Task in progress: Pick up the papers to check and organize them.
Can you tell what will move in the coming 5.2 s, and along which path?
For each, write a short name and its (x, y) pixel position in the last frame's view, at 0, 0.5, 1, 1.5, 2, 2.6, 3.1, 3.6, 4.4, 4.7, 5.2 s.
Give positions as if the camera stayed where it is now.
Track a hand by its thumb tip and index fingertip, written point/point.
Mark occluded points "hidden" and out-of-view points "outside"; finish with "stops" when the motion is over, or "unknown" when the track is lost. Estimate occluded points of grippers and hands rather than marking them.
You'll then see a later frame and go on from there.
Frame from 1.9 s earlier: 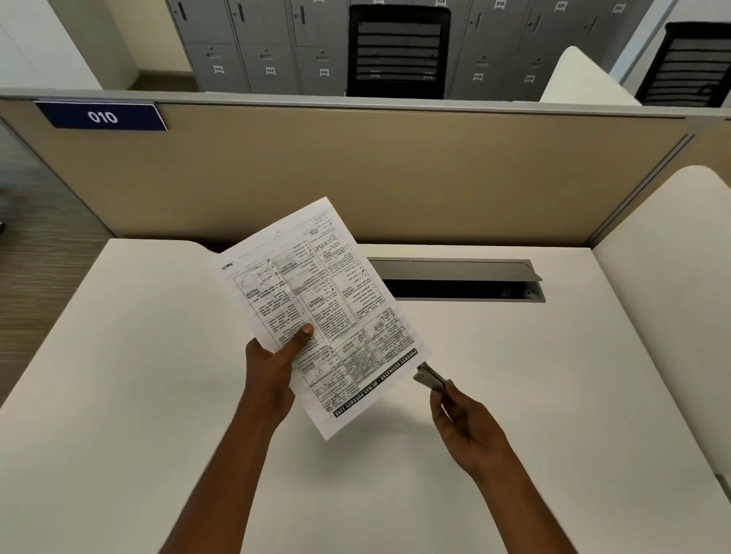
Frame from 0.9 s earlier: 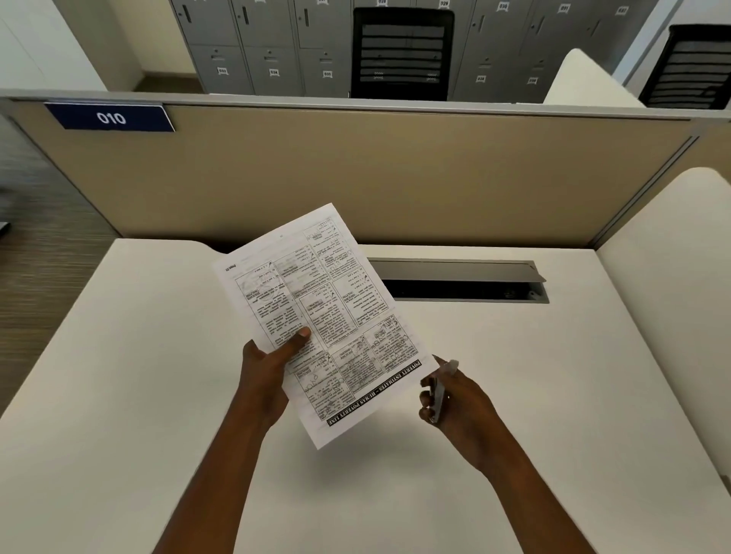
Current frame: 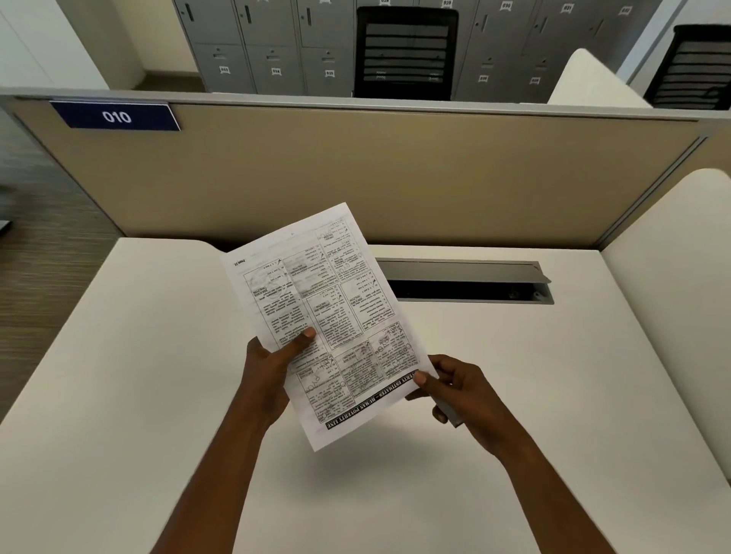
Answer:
printed paper sheets: (328, 323) (320, 317) (322, 318) (326, 317) (329, 320) (335, 323) (336, 321) (331, 319) (313, 332) (320, 335) (342, 323)
small silver stapler: (445, 406) (439, 398) (435, 399) (449, 398) (450, 398) (454, 401) (454, 390) (463, 378) (453, 383) (456, 384) (458, 387)
right hand: (415, 370)/(407, 361) (416, 371)/(417, 353) (409, 365)/(403, 353) (415, 367)/(401, 367) (416, 367)/(402, 370) (417, 376)/(405, 375) (437, 356)/(416, 359) (443, 362)/(450, 355) (446, 376)/(456, 394) (446, 380)/(459, 393) (416, 329)/(409, 323)

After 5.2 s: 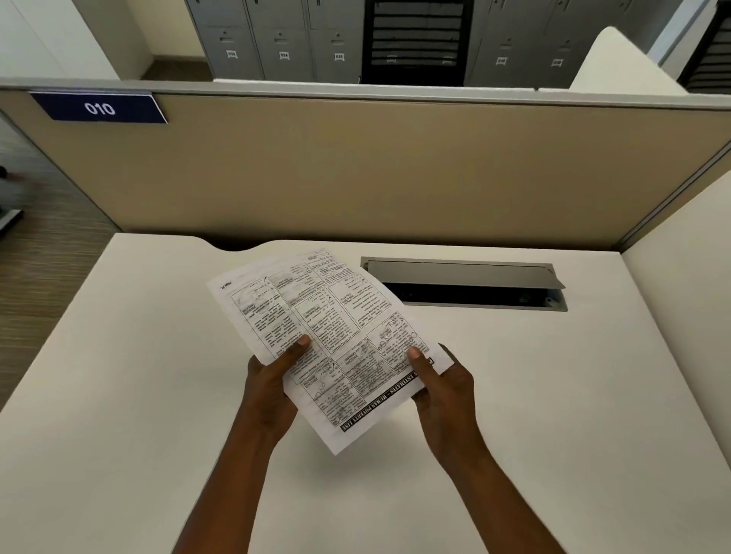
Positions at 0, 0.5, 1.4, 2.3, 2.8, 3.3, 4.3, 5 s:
printed paper sheets: (331, 339) (413, 360) (412, 354) (398, 332) (382, 375) (384, 390) (384, 382) (383, 380)
left hand: (309, 343)/(302, 313) (324, 318)/(283, 278) (366, 302)/(369, 300) (335, 345)/(342, 333) (342, 372)/(336, 358) (348, 402)/(339, 376) (363, 457)/(344, 377) (363, 402)/(341, 353)
right hand: (411, 350)/(404, 340) (420, 320)/(412, 328) (475, 329)/(473, 316) (446, 314)/(444, 296) (418, 386)/(417, 377) (413, 406)/(428, 390) (405, 458)/(421, 386) (448, 394)/(461, 396)

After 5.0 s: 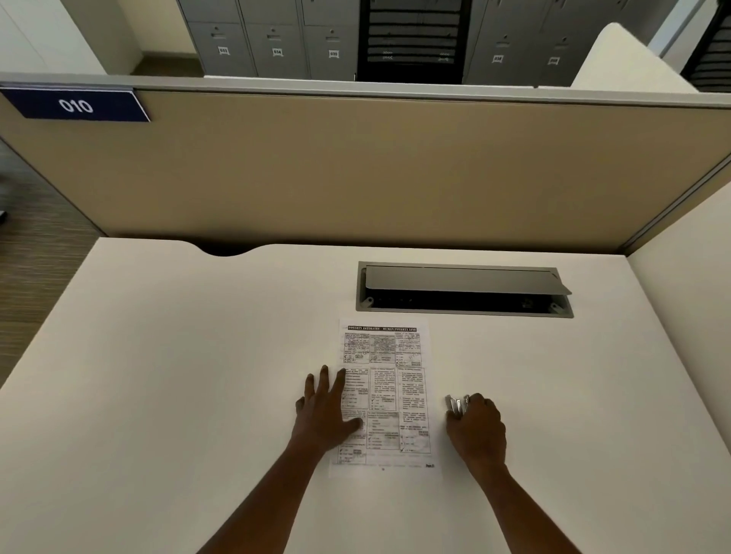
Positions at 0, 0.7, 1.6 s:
small silver stapler: (459, 410) (456, 374) (454, 370)
right hand: (452, 409)/(466, 410) (450, 389)/(464, 382) (415, 428)/(418, 404)

